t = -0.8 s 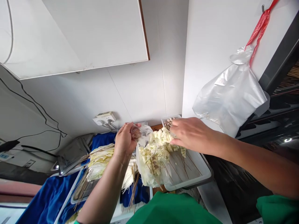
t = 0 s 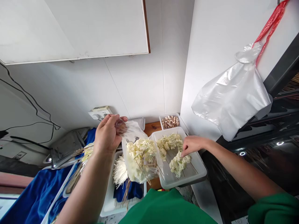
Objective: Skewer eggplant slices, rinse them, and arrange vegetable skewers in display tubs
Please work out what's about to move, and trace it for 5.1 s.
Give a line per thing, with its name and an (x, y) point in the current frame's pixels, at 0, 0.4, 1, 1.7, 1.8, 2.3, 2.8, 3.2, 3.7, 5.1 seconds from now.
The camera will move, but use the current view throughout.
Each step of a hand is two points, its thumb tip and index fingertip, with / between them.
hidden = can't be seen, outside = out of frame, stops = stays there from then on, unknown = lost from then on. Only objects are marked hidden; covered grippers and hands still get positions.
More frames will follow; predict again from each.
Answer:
clear plastic bag: (138, 156) (135, 158) (138, 152) (141, 155) (142, 153) (149, 140) (157, 124) (150, 126) (151, 129) (164, 130)
small bunch of cauliflower skewers: (179, 164) (172, 170) (169, 171) stops
large bunch of cauliflower skewers: (142, 154) (140, 154) (141, 152) (151, 149) (151, 147) (154, 143) (162, 131) (155, 129) (154, 126) (179, 116)
left hand: (121, 115)/(115, 119) (118, 120)/(111, 124) (127, 117)/(120, 121) (134, 110)/(127, 116) (134, 109)/(127, 115) (152, 84)/(141, 91) (150, 77)/(142, 83) (148, 92)/(141, 92) (148, 97)/(144, 95) (136, 108)/(140, 104)
right hand: (180, 158)/(192, 154) (163, 168)/(169, 160) (145, 158)/(145, 152) (163, 153)/(161, 154) (164, 151)/(160, 154) (178, 144)/(161, 132) (176, 127)/(170, 128) (177, 123)/(171, 123) (178, 125)/(174, 124) (197, 125)/(198, 128)

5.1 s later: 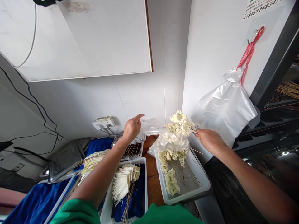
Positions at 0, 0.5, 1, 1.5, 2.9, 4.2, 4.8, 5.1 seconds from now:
clear plastic bag: (166, 139) (166, 148) (164, 140) (164, 146) (129, 134) (137, 134) (139, 134) (140, 134)
large bunch of cauliflower skewers: (180, 126) (175, 129) (180, 126) (177, 122) (175, 169) stops
left hand: (139, 119)/(143, 114) (158, 141)/(162, 136) (149, 134)/(154, 133) (154, 135)/(156, 140) (118, 117)/(114, 120) (129, 116)/(125, 120) unknown
right hand: (197, 134)/(198, 137) (196, 137)/(194, 139) (194, 135)/(196, 139) (192, 128)/(194, 132) (176, 152)/(181, 150) (169, 153)/(162, 162) (180, 147)/(171, 148) (187, 158)/(186, 146)

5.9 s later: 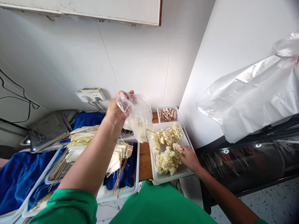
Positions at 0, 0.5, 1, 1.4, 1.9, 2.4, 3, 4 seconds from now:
clear plastic bag: (137, 116) (138, 116) (134, 116) (134, 117) (135, 117) (135, 117) (139, 116) (153, 114)
left hand: (130, 93)/(123, 97) (130, 94)/(123, 97) (127, 93)/(119, 96) (125, 93)/(118, 97) (127, 91)/(119, 98) (125, 91)/(120, 98) (129, 89)/(122, 94) (148, 93)/(149, 87)
right hand: (180, 153)/(180, 148) (182, 147)/(182, 147) (165, 158)/(170, 145) (176, 150)/(177, 149) (168, 158)/(169, 154) (174, 153)/(176, 153) (176, 158)/(179, 159) (163, 132)/(166, 138)

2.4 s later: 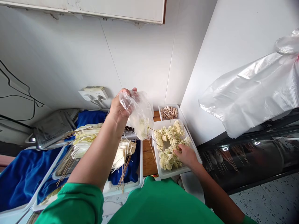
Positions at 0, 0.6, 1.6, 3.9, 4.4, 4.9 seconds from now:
clear plastic bag: (140, 114) (143, 112) (157, 111) hidden hidden (130, 110)
left hand: (131, 88)/(126, 95) (134, 86)/(128, 91) (153, 90)/(154, 84) unknown
right hand: (176, 149)/(179, 149) (179, 154)/(182, 155) (167, 128)/(170, 134) (170, 147)/(171, 151) (165, 160)/(164, 152) (174, 147)/(174, 141)

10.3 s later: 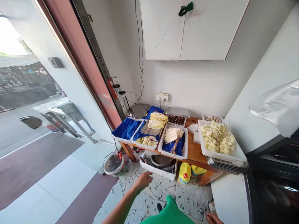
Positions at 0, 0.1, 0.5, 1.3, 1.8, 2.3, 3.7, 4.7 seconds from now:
bunch of napa cabbage skewers: (158, 120) (158, 120) (158, 120) (158, 120) (157, 120) (157, 115) (155, 115) (145, 108)

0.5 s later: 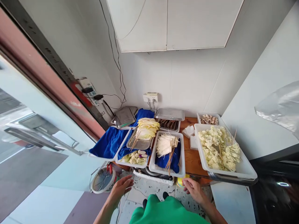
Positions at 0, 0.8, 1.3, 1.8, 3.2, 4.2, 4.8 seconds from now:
steel tray for cabbage skewers: (141, 138) (141, 138) (142, 138) (142, 136) (142, 140) hidden (127, 122)
bunch of napa cabbage skewers: (148, 128) (148, 128) (147, 127) (147, 121) (144, 122) (130, 115) (126, 110)
left hand: (132, 176)/(133, 175) (129, 144)/(130, 142) (134, 137)/(134, 139) (132, 135)/(132, 138) (132, 139)/(132, 141) unknown
right hand: (184, 181)/(181, 183) (150, 151)/(153, 150) (149, 142)/(152, 145) (149, 140)/(151, 143) (141, 112)/(140, 116) (127, 135)/(124, 133) (125, 122)/(123, 120)

